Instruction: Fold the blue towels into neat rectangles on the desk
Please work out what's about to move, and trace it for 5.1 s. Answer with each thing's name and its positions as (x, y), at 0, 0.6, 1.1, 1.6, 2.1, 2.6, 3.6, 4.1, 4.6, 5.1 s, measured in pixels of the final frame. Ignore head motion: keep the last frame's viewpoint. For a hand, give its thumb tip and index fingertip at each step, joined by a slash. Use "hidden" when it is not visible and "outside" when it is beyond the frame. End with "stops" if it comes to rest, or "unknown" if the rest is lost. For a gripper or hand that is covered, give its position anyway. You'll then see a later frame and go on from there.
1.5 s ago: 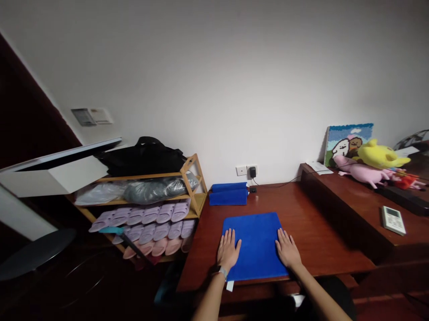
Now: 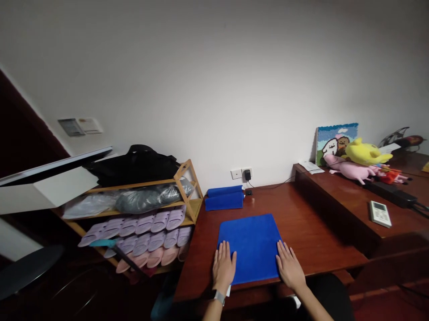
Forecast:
left hand: (237, 252)/(231, 241) (245, 263)/(239, 249) (229, 270)/(223, 256) (265, 244)/(262, 232) (230, 248)/(223, 236) (229, 248)/(223, 236) (230, 227)/(224, 221) (247, 228)/(244, 218) (234, 233)/(228, 225) (230, 234)/(224, 227)
right hand: (276, 255)/(277, 242) (277, 256)/(277, 243) (272, 242)/(274, 231) (273, 242)/(274, 231) (271, 238)/(273, 228) (267, 223)/(269, 215) (268, 224)/(270, 216) (268, 224)/(269, 215) (268, 223)/(269, 215) (271, 231)/(273, 222)

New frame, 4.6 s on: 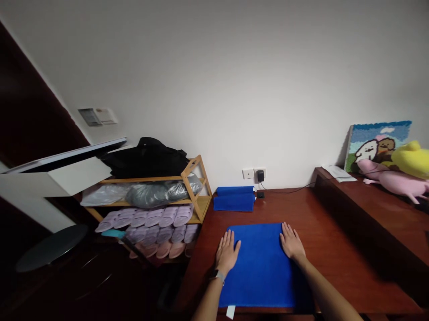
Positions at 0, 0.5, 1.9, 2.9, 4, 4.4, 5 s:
left hand: (242, 240)/(236, 229) (238, 241)/(232, 231) (236, 264)/(228, 249) (240, 279)/(233, 260) (273, 244)/(271, 231) (268, 233)/(264, 224) (238, 232)/(233, 223)
right hand: (281, 234)/(283, 224) (285, 244)/(287, 233) (290, 271)/(292, 254) (291, 275)/(292, 258) (281, 232)/(283, 222) stops

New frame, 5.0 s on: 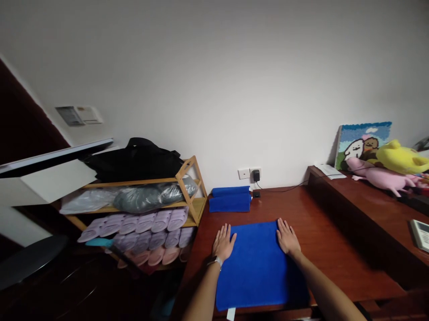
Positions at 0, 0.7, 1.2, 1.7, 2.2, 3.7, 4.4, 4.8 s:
left hand: (236, 234)/(229, 225) (266, 236)/(262, 226) (227, 241)/(224, 231) (226, 239)/(224, 232) (277, 253)/(274, 238) (272, 273)/(265, 255) (243, 280)/(234, 261) (285, 281)/(278, 260)
right hand: (278, 230)/(279, 220) (278, 230)/(279, 221) (277, 231)/(279, 221) (281, 244)/(282, 233) (281, 244)/(281, 232) (286, 266)/(287, 250) (291, 283)/(290, 263) (291, 283)/(288, 264)

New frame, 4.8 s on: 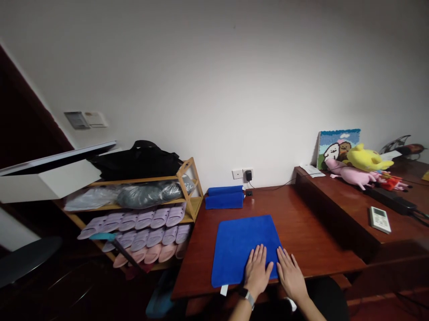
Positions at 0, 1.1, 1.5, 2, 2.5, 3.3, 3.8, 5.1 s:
blue towel: (246, 249) (246, 249) (246, 249) (246, 249) (246, 249) (246, 249) (255, 245) (280, 227)
left hand: (270, 262)/(265, 246) (268, 251)/(265, 239) (229, 255)/(223, 243) (229, 256)/(223, 244) (265, 230)/(263, 221) (211, 238)/(207, 231) (205, 241)/(203, 234) (205, 241)/(202, 233)
right hand: (276, 265)/(275, 250) (273, 251)/(273, 238) (272, 247)/(273, 237) (265, 226)/(266, 218) (266, 227)/(267, 218) (266, 226)/(268, 218) (273, 224)/(273, 216) (268, 243)/(268, 230)

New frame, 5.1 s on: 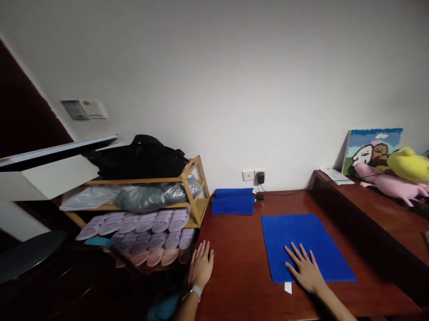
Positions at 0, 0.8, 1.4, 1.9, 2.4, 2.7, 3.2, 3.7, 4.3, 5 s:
blue towel: (303, 246) (298, 207) stops
blue towel: (233, 204) (233, 204) (233, 204) (235, 237) (260, 263) (262, 282) (264, 285) (268, 278) (284, 221) (274, 269)
left hand: (211, 252)/(209, 242) (211, 253)/(209, 242) (210, 255)/(209, 243) (203, 254)/(207, 248) (228, 282)/(231, 270) (239, 299)/(245, 293) (207, 270)/(208, 267) (214, 244)/(221, 235) (187, 198)/(192, 191) (197, 302)/(203, 304)
right hand: (287, 262)/(285, 245) (287, 217)/(286, 208) (244, 216)/(243, 208) (248, 296)/(245, 273) (318, 295)/(306, 286) (312, 261)/(309, 254) unknown

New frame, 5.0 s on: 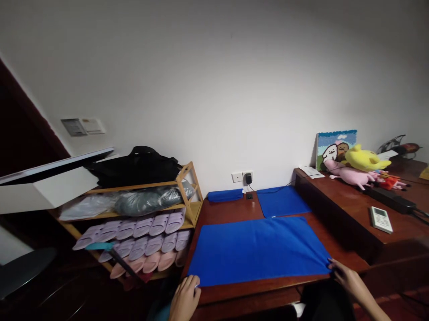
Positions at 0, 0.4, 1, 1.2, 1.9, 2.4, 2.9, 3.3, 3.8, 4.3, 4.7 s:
blue towel: (258, 251) (257, 259) (260, 255) stops
right hand: (333, 269)/(329, 269) (335, 267)/(331, 268) (299, 226)/(297, 219) (299, 226)/(298, 219) (303, 227)/(302, 218) (258, 227)/(257, 219) (266, 232)/(267, 223) (301, 226)/(302, 218) (248, 232)/(248, 223) (275, 231)/(275, 222) (301, 228)/(301, 220)

